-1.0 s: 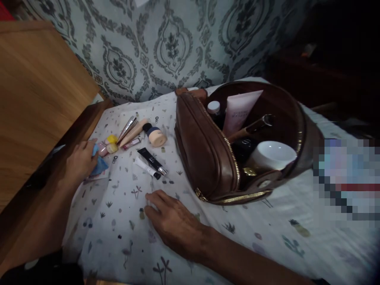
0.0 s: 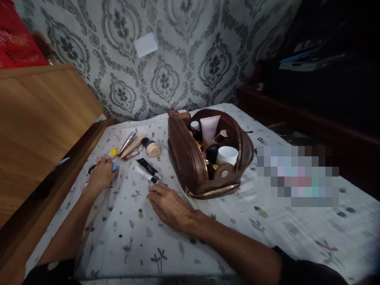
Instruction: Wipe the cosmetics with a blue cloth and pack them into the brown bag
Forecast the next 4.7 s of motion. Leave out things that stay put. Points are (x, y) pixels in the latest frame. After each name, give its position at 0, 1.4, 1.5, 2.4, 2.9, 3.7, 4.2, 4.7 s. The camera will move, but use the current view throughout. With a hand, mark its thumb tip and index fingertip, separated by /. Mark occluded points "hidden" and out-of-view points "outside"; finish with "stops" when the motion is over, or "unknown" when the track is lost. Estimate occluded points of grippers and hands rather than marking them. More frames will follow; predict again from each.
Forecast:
blue cloth: (114, 167) (140, 202) (142, 207) (139, 210) (185, 180) (171, 214) (147, 191) (150, 202)
small jar with pale yellow lid: hidden (153, 183) (152, 186) (144, 196) (199, 173) (155, 191) (155, 180) (163, 182)
left hand: (116, 168)/(112, 165) (141, 175)/(145, 179) (143, 176)/(148, 180) (150, 176)/(148, 177) (189, 172)/(201, 162) (163, 201)/(188, 188) (146, 170)/(146, 168) (158, 190)/(161, 181)
right hand: (152, 201)/(148, 203) (141, 200)/(146, 182) (140, 203)/(144, 184) (142, 211)/(144, 192) (212, 185)/(211, 155) (163, 219)/(166, 186) (148, 197)/(151, 179) (154, 194)/(156, 178)

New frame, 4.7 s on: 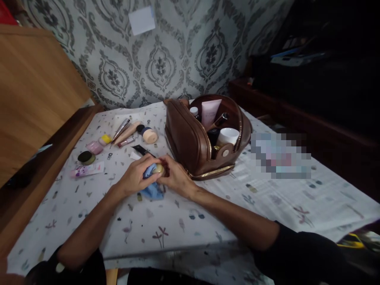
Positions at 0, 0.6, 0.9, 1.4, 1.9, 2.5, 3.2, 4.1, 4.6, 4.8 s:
blue cloth: (151, 184) (145, 190) (146, 188) (145, 188) (146, 190) (145, 189) (144, 187) (145, 188) (145, 190) (144, 191)
small jar with pale yellow lid: (159, 169) (151, 173) (153, 172) (154, 173) (153, 174) (153, 173) (151, 172) (152, 172) (150, 175) (149, 179)
left hand: (160, 173)/(162, 165) (147, 176)/(150, 169) (149, 175)/(152, 168) (149, 176)/(150, 167) (151, 177)/(148, 172) (150, 176)/(149, 172) (149, 176)/(150, 164) (149, 178)/(150, 165) (152, 184)/(151, 166) (146, 175)/(151, 167)
right hand: (154, 177)/(155, 162) (148, 182)/(148, 175) (149, 181)/(149, 172) (151, 180)/(152, 173) (151, 180)/(151, 172) (150, 180)/(149, 169) (149, 170)/(151, 172) (147, 175)/(152, 173) (146, 183)/(149, 171) (146, 188)/(146, 174)

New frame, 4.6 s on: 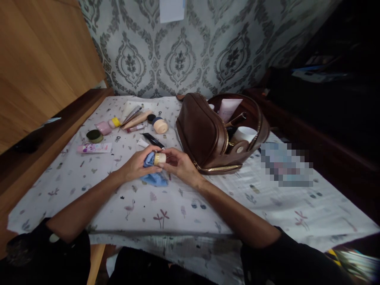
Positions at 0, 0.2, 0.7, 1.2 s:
blue cloth: (153, 173) (152, 174) (151, 174) (165, 169)
small jar with pale yellow lid: (160, 159) (158, 163) (158, 166) (177, 164)
left hand: (162, 168)/(161, 152) (158, 158)/(161, 153) (157, 155)/(160, 150) (171, 143)/(173, 141)
right hand: (157, 165)/(159, 156) (155, 171)/(156, 159) (156, 175)/(153, 161) (175, 173)/(173, 157)

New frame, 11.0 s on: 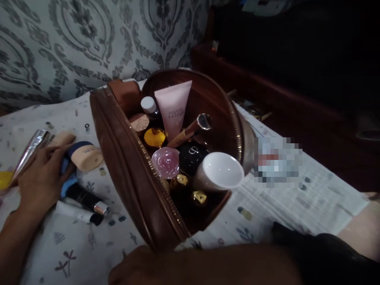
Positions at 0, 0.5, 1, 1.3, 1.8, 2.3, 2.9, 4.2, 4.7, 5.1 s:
blue cloth: (67, 176) (67, 177) (66, 178) (51, 185) (61, 249) (57, 251) (63, 253) (47, 245) (53, 205) (41, 217)
white tube with black cap: (79, 214) (79, 214) (79, 214) (79, 214) (79, 214) (72, 223) (75, 238) (63, 242) (67, 239) (74, 234)

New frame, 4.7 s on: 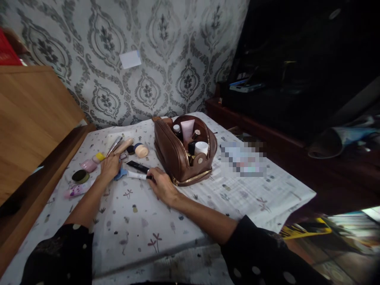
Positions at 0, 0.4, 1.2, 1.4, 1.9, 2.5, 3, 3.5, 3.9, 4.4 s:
blue cloth: (121, 173) (121, 172) (133, 197) (129, 187) (141, 184) (127, 186) (138, 185) (132, 193) (131, 187) (134, 187)
slim red lip gloss tube: hidden hidden (139, 184) (138, 182) (148, 177) (139, 184) (141, 184) (143, 184) (141, 186) hidden
left hand: (121, 159)/(121, 155) (122, 158)/(119, 156) (132, 198)/(133, 176) (127, 187)/(127, 179) (137, 185)/(143, 181) (123, 186)/(131, 181) (136, 184)/(141, 172) (130, 186)/(137, 186) (132, 184)/(133, 175) (138, 186)/(142, 183)
right hand: (150, 180)/(147, 178) (149, 179)/(147, 177) (143, 177)/(141, 174) (142, 177)/(141, 174) (145, 180)/(138, 176) (144, 180)/(137, 176) (143, 183)/(140, 178) (142, 183)/(138, 180) (139, 187)/(140, 177) (139, 189)/(143, 179)

